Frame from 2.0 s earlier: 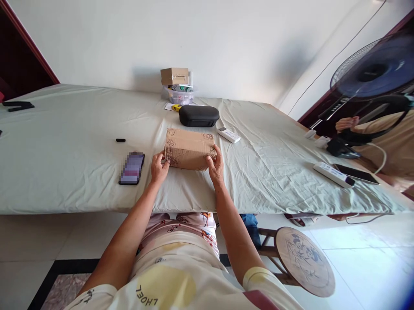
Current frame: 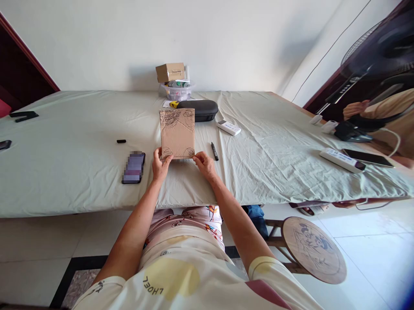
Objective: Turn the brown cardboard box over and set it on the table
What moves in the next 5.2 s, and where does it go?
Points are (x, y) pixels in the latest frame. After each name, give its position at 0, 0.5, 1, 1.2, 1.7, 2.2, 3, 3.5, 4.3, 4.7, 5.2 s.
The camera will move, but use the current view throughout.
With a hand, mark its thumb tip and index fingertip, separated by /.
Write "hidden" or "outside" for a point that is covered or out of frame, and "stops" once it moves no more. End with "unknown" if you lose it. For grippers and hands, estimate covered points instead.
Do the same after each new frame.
brown cardboard box with black scribbles: (177, 133) (180, 138) (179, 143) (180, 143) (186, 144) stops
left hand: (171, 154)/(162, 148) (161, 152)/(163, 148) (179, 159)/(164, 143) (183, 162)/(167, 145) (178, 160)/(175, 150) (169, 156)/(169, 149) (172, 156)/(165, 153) (180, 156)/(160, 146) (169, 160)/(166, 155) (169, 160)/(166, 157) (167, 159)/(166, 159)
right hand: (192, 156)/(195, 160) (196, 155)/(196, 156) (185, 165)/(181, 159) (185, 165)/(181, 155) (192, 157)/(192, 146) (202, 153)/(210, 141) (199, 154)/(205, 148) (192, 154)/(209, 141) (201, 159)/(203, 152) stops

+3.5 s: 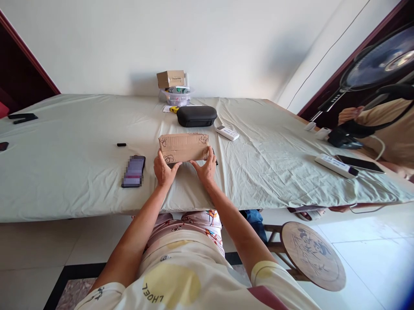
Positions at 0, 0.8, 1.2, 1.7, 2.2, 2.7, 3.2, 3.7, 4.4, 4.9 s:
brown cardboard box with black scribbles: (184, 147) (186, 145) (186, 146) (186, 147) (184, 146) (183, 146) (181, 148) (184, 150) (186, 147) (174, 140)
left hand: (180, 160)/(160, 150) (169, 164)/(166, 159) (168, 164)/(166, 161) (166, 163)/(165, 163) (177, 165)/(160, 154) (179, 163)/(157, 152) (171, 166)/(159, 151) (166, 166)/(156, 153) (168, 165)/(157, 153) (174, 165)/(167, 156)
right hand: (192, 158)/(209, 146) (201, 163)/(203, 156) (200, 163)/(202, 157) (199, 164)/(203, 156) (190, 161)/(207, 148) (188, 161)/(206, 148) (193, 161)/(199, 155) (200, 159)/(207, 150) (204, 156)/(208, 147) (194, 160)/(197, 157)

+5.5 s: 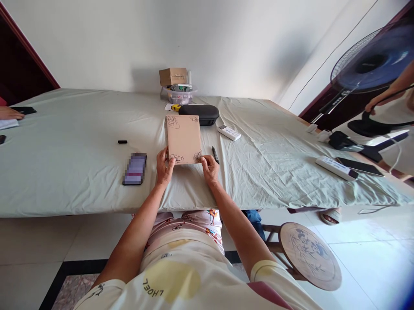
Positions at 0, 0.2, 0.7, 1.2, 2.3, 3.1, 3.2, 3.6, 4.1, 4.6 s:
brown cardboard box with black scribbles: (184, 139) (184, 140) (184, 141) (183, 144) (181, 142) (178, 142) (178, 141) (179, 145) (181, 144) (190, 145)
left hand: (174, 159)/(168, 146) (176, 159)/(169, 147) (177, 161)/(169, 148) (171, 162)/(169, 152) (176, 159)/(165, 147) (173, 158)/(166, 146) (175, 159)/(163, 145) (178, 161)/(162, 145) (183, 163)/(161, 145) (186, 168)/(168, 146)
right hand: (202, 157)/(201, 160) (203, 156)/(201, 158) (201, 156)/(199, 157) (196, 163)/(199, 161) (194, 160)/(193, 162) (198, 157)/(198, 159) (197, 158)/(196, 161) (183, 170)/(181, 172) (193, 162)/(190, 156) (188, 162)/(190, 149)

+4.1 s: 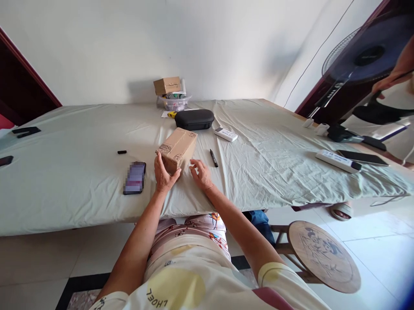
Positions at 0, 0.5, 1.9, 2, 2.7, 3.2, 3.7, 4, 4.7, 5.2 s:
brown cardboard box with black scribbles: (177, 150) (187, 151) (186, 150) stops
left hand: (181, 168)/(158, 152) (184, 173)/(165, 153) (174, 167)/(163, 154) (174, 165)/(164, 154) (166, 161)/(163, 157) (168, 162)/(157, 153) (174, 166)/(171, 154) (181, 167)/(182, 155) (173, 167)/(171, 155) (167, 167)/(163, 158)
right hand: (191, 167)/(187, 161) (186, 167)/(187, 154) (202, 163)/(203, 155) (203, 162)/(206, 151) (205, 156)/(205, 152) (205, 157)/(206, 149) (197, 161)/(198, 149) (182, 168)/(181, 154) (201, 161)/(202, 149) (202, 162)/(205, 149)

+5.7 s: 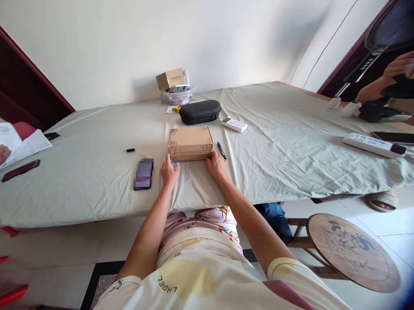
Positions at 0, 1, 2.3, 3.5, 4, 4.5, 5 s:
brown cardboard box with black scribbles: (190, 144) (193, 143) (185, 146) (186, 138) stops
left hand: (176, 163)/(168, 153) (178, 160)/(171, 150) (172, 162)/(162, 153) (184, 165)/(170, 149) (193, 165)/(172, 149) (186, 161)/(170, 148) (179, 158)/(171, 149)
right hand: (208, 158)/(209, 151) (211, 157)/(212, 148) (203, 152)/(200, 143) (201, 156)/(204, 153) (191, 162)/(207, 145) (199, 156)/(202, 147) (202, 155)/(202, 149)

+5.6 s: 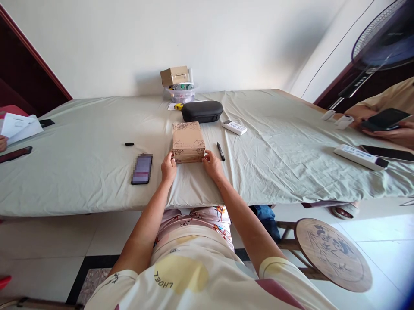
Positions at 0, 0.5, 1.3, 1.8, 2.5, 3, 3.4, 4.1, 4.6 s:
black marker pen: (221, 152) (221, 152) (221, 152) (221, 152) (219, 153) (188, 166) (188, 167) (218, 148) (215, 152)
left hand: (172, 160)/(174, 151) (176, 162)/(175, 156) (181, 154)/(175, 143) (180, 152)/(177, 143) (181, 160)/(177, 143) (182, 158)/(176, 143) (183, 158)/(176, 143) (170, 160)/(166, 144) (142, 171)/(128, 176)
right hand: (203, 159)/(201, 153) (202, 162)/(203, 161) (199, 160)/(203, 153) (200, 156)/(203, 153) (215, 156)/(216, 153) (186, 171)/(184, 169) (185, 169)/(183, 168) (211, 154)/(213, 149) (212, 155)/(214, 150)

